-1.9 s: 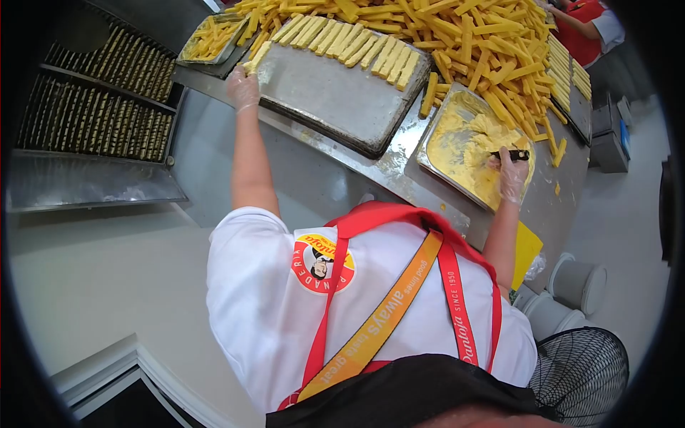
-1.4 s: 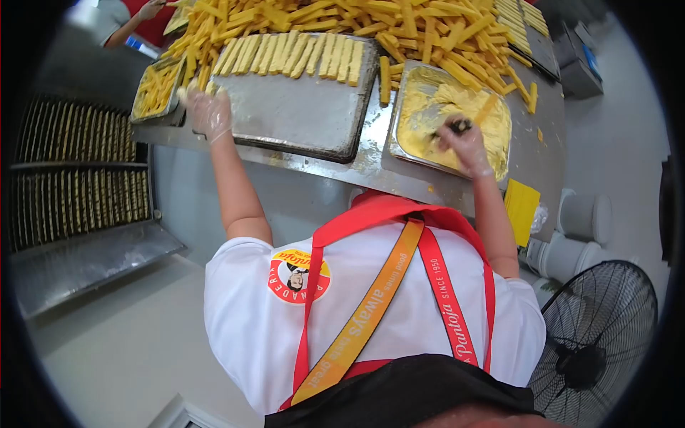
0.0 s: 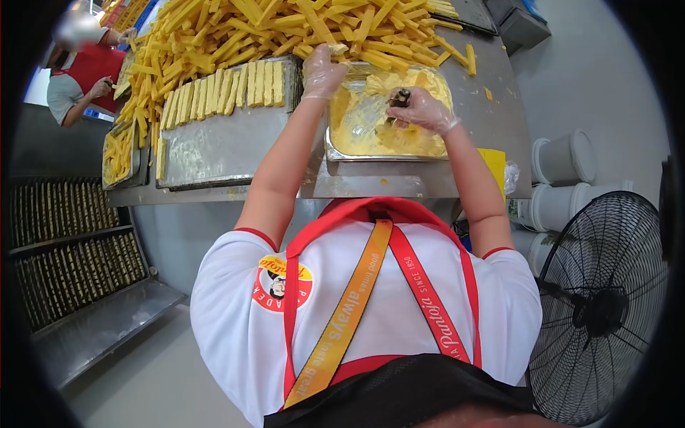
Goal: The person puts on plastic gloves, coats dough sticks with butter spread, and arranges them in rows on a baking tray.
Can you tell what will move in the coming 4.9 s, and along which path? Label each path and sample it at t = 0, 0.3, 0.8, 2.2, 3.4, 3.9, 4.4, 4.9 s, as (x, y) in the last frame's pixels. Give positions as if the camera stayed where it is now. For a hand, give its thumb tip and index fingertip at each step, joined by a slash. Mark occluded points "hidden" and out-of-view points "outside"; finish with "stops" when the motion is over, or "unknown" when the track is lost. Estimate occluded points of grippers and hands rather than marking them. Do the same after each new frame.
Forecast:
black-handled spatula: (399, 101) (404, 97) (420, 93) (414, 104) (419, 108) (409, 132) (437, 108) (429, 106)
yellow dough stick: (335, 49) (365, 87) (375, 122) (368, 118) (167, 156) stops
yellow dough stick: (422, 83) (422, 83) (422, 83) (422, 83) (422, 83) (422, 83) (421, 74) (362, 113)
left hand: (348, 65)/(336, 52) (356, 102)/(359, 88) (364, 128)/(364, 116) (355, 125)/(349, 117) (167, 177)/(161, 176) (342, 89)/(341, 69) (423, 73)/(421, 57) (342, 119)/(340, 106)
right hand: (392, 108)/(395, 104) (396, 106)/(399, 98) (410, 105)/(415, 103) (406, 100)/(406, 99) (405, 107)/(408, 107) (399, 139)/(401, 137) (423, 113)/(428, 109) (418, 115)/(421, 107)

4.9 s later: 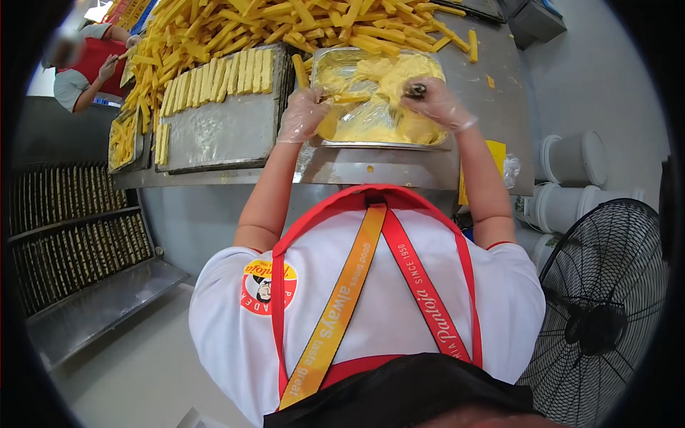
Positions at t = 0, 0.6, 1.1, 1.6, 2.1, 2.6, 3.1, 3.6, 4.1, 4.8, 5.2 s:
black-handled spatula: (414, 91) (413, 80) (406, 84) (401, 77) (406, 81) (396, 84) (378, 92) (380, 96) (413, 74) (416, 78) (412, 82)
yellow dough stick: (348, 98) (355, 103) (352, 103) (351, 105) (292, 96) (173, 140) stops
yellow dough stick: (301, 73) (301, 73) (301, 73) (301, 73) (301, 73) (301, 73) (301, 73) (305, 67) (357, 85) (354, 99) (354, 99)
left hand: (326, 104)/(325, 92) (339, 109)/(334, 89) (336, 109)/(331, 97) (336, 113)/(333, 107) (278, 114)/(274, 110) (173, 161)/(167, 162) (300, 89)/(297, 92) (303, 82)/(299, 84) (336, 101)/(330, 95) (341, 104)/(333, 92) (339, 106)/(332, 99)
right hand: (402, 100)/(406, 92) (399, 80)/(403, 77) (397, 81)/(397, 81) (389, 75)/(391, 79) (394, 80)/(398, 82) (380, 86)/(388, 88) (369, 89)/(375, 86) (371, 105)/(374, 102) (398, 81)/(405, 78) stops

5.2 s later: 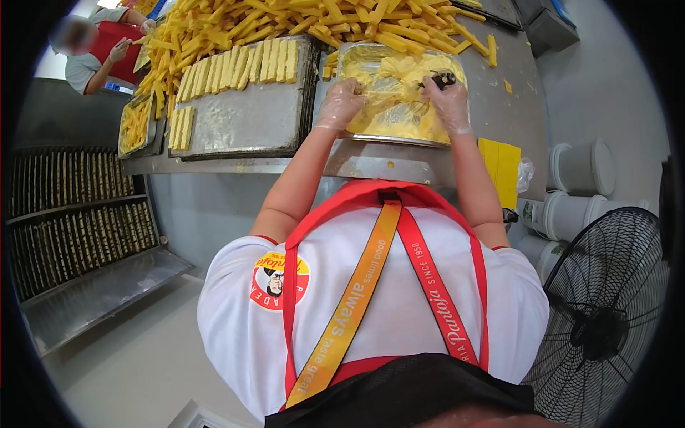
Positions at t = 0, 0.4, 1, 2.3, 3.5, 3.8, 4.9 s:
black-handled spatula: (437, 81) (432, 83) (433, 82) (450, 79) (439, 80) stops
yellow dough stick: (381, 93) (381, 95) (196, 118) (194, 125) stops
yellow dough stick: hidden hidden hidden (389, 53) (387, 96) (388, 97) (201, 121)
left hand: (364, 99)/(357, 93) (364, 103)/(359, 99) (196, 137)/(189, 134) (384, 65)/(386, 48) (370, 100)/(365, 95) (367, 104)/(369, 96) (202, 140)/(197, 141)

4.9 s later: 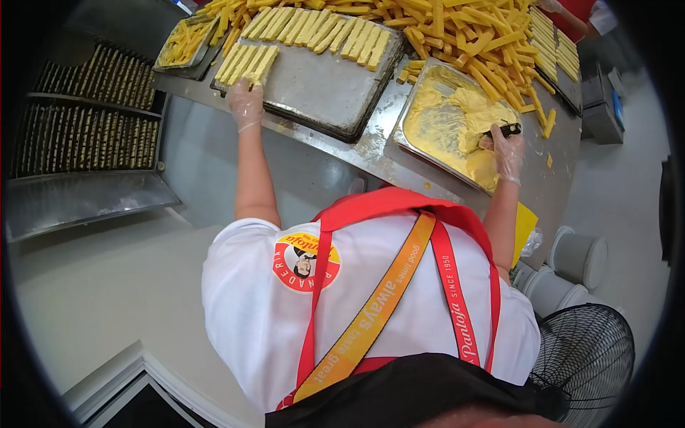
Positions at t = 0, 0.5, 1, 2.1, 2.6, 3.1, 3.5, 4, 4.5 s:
black-handled spatula: (504, 131) (503, 129) (498, 139) (506, 137) (500, 138) (505, 142) (500, 141) (516, 130) (480, 129)
yellow dough stick: hidden hidden (496, 90) (451, 124) (450, 126) (437, 113) (274, 67) stops
left hand: (256, 84)/(250, 84) (354, 57)/(346, 39) (492, 100)/(496, 99) (435, 122)/(442, 101) (432, 128)/(429, 118) (417, 115)/(412, 105) (264, 86)/(257, 84) (342, 63)/(332, 45) (473, 58)/(464, 46)
right hand: (493, 124)/(495, 129) (486, 126)/(488, 128) (490, 132)/(494, 135) (498, 130)/(496, 130) (495, 130)/(494, 130) (493, 136)/(494, 139) (491, 133)/(493, 134) (505, 126)/(506, 130) (471, 122)/(475, 123)

